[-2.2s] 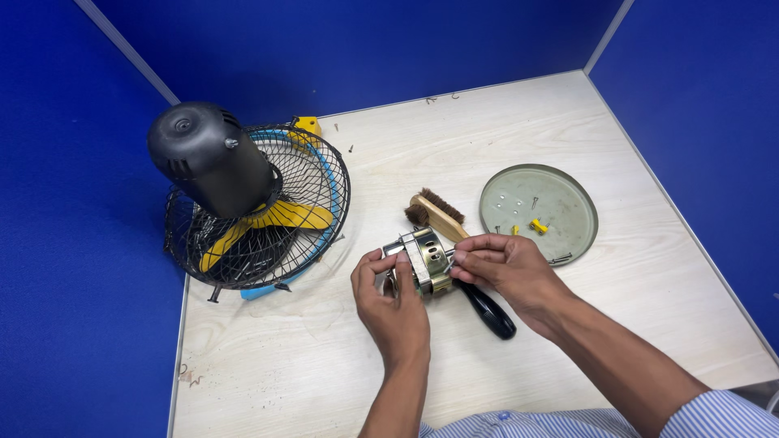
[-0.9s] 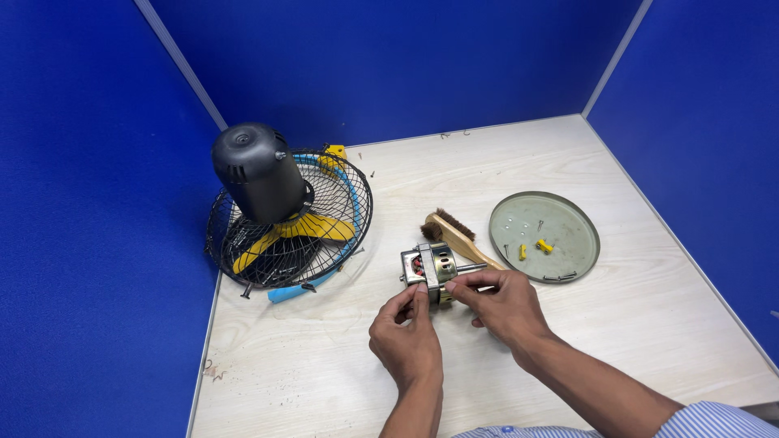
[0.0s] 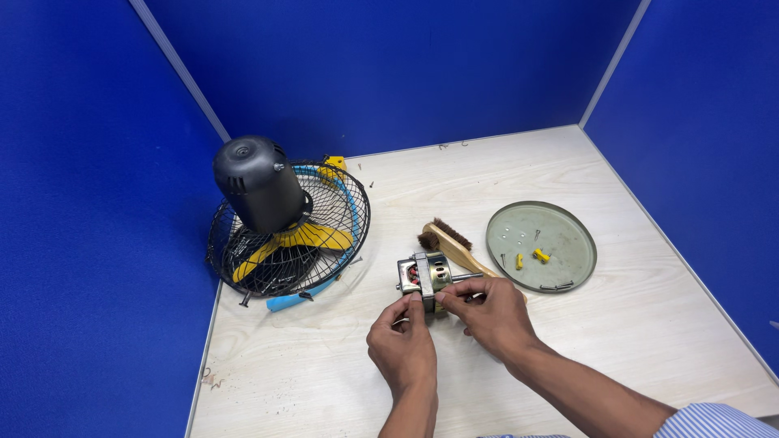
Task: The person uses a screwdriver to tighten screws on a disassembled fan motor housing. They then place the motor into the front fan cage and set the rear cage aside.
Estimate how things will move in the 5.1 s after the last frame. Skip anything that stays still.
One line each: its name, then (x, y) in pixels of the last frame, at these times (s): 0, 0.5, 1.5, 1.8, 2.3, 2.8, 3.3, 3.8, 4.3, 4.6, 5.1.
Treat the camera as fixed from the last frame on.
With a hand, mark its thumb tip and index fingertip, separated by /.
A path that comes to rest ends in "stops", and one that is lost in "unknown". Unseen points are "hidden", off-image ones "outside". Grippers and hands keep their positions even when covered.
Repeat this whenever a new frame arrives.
left hand: (417, 297)/(415, 300) (416, 296)/(414, 301) (417, 299)/(415, 301) (420, 303)/(419, 309) (416, 298)/(416, 307) (412, 303)/(415, 305) (416, 299)/(416, 305) (430, 298)/(418, 304) (435, 303)/(420, 308) stops
right hand: (439, 301)/(442, 303) (439, 300)/(444, 300) (439, 300)/(443, 301) (440, 299)/(446, 298) (441, 304)/(446, 299) (441, 307)/(446, 301) (442, 306)/(447, 300) (468, 291)/(465, 280) (493, 309)/(494, 282) (497, 322)/(500, 302) (493, 334)/(498, 312)

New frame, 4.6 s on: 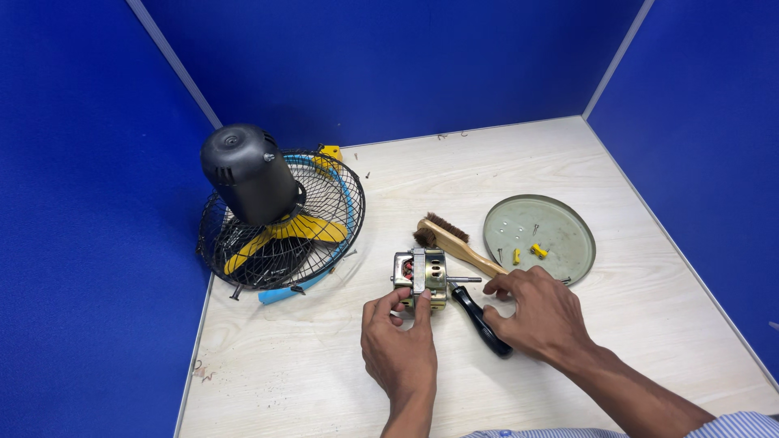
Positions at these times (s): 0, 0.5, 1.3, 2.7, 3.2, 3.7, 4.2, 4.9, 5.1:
metal fan motor with shaft: (420, 276) (419, 277) (419, 276) (417, 257) (419, 245) stops
black-handled screwdriver: (467, 304) (472, 299) (503, 265) (481, 269) (503, 280) (502, 283) (499, 283) stops
left hand: (429, 299)/(414, 303) (428, 298)/(412, 301) (429, 298)/(413, 301) (421, 276)/(409, 279) (419, 266)/(406, 262) stops
right hand: (491, 316)/(494, 295) (487, 327)/(492, 305) (526, 271)/(512, 283) (481, 271)/(472, 270) (493, 293)/(498, 277) (495, 302)/(500, 284) (502, 297)/(503, 289) (494, 300)/(504, 293) (493, 294)/(498, 291)

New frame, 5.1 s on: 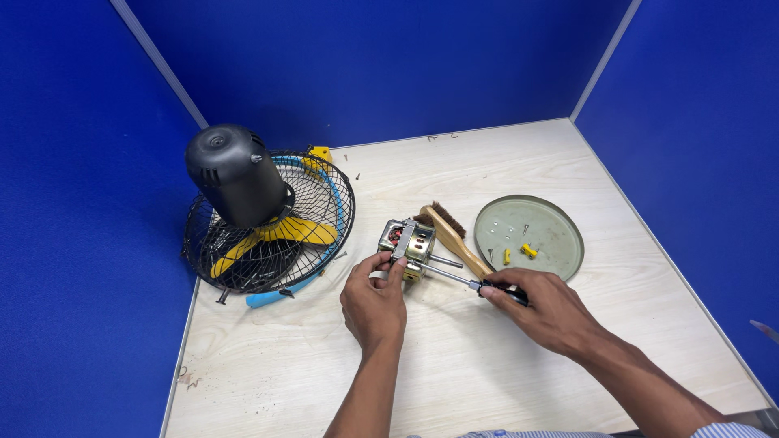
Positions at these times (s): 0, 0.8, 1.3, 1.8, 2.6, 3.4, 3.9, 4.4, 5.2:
right hand: (483, 296)/(487, 294) (487, 293)/(492, 297) (478, 302)/(486, 285) (477, 301)/(490, 287) (484, 298)/(488, 300) (482, 298)/(487, 301) (482, 295)/(492, 315) (481, 288)/(487, 312) (475, 301)/(483, 291)

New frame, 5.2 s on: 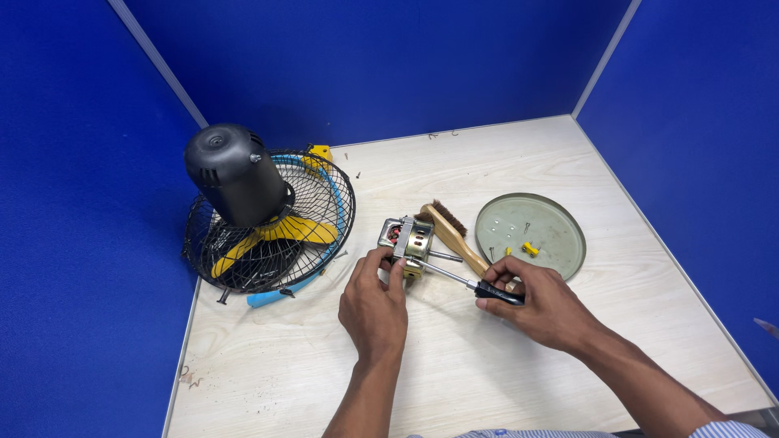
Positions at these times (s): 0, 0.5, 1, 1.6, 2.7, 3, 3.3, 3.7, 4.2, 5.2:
right hand: (476, 301)/(484, 290) (481, 304)/(496, 302) (477, 295)/(486, 304) (478, 294)/(482, 308) (457, 304)/(471, 282) (472, 293)/(479, 314) (469, 298)/(479, 307) (467, 302)/(479, 292) (473, 290)/(473, 300) (472, 289)/(474, 302)

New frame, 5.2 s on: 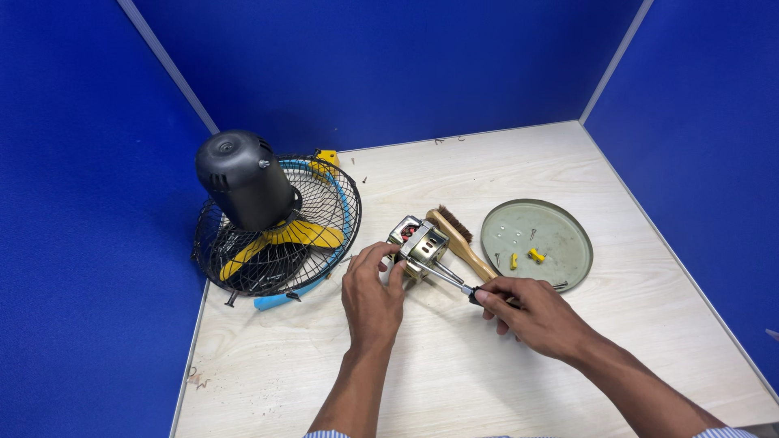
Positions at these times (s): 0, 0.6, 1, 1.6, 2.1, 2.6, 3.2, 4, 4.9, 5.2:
left hand: (403, 271)/(398, 255) (393, 250)/(379, 254) (393, 251)/(377, 251) (394, 250)/(376, 252) (392, 249)/(375, 249) (395, 246)/(376, 247) (395, 246)/(375, 249) (394, 246)/(380, 255) (395, 248)/(369, 249) (394, 249)/(370, 251)
right hand: (479, 296)/(480, 309) (469, 310)/(476, 295) (470, 302)/(486, 292) (474, 303)/(485, 314) (477, 294)/(485, 317) (477, 306)/(488, 289) (485, 297)/(488, 301) (483, 293)/(488, 306) (473, 303)/(480, 294) (481, 291)/(488, 312)

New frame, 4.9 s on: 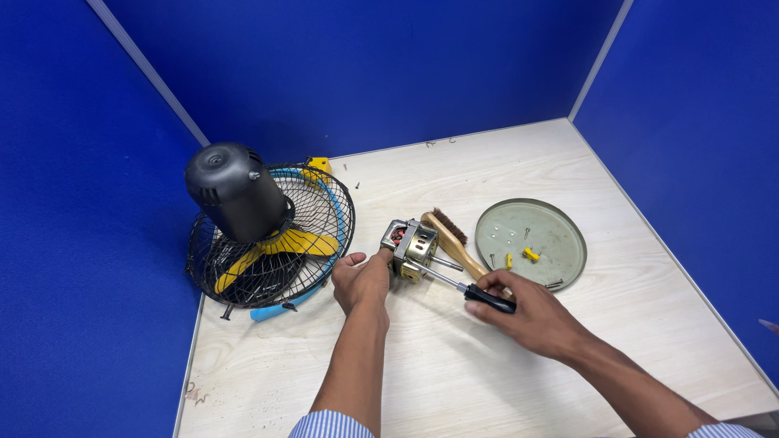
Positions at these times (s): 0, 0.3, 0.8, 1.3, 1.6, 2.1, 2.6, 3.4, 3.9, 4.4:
left hand: (391, 255)/(365, 258) (389, 256)/(366, 260) (388, 257)/(373, 257) (390, 258)/(374, 256) (390, 258)/(370, 256) (390, 257)/(369, 257) (389, 257)/(377, 253) (404, 255)/(391, 256) stops
right hand: (470, 306)/(477, 297) (478, 294)/(486, 315) (475, 299)/(480, 299) (477, 309)/(484, 296) (483, 296)/(482, 293) (483, 289)/(482, 292) (469, 304)/(481, 298) (477, 295)/(481, 306) stops

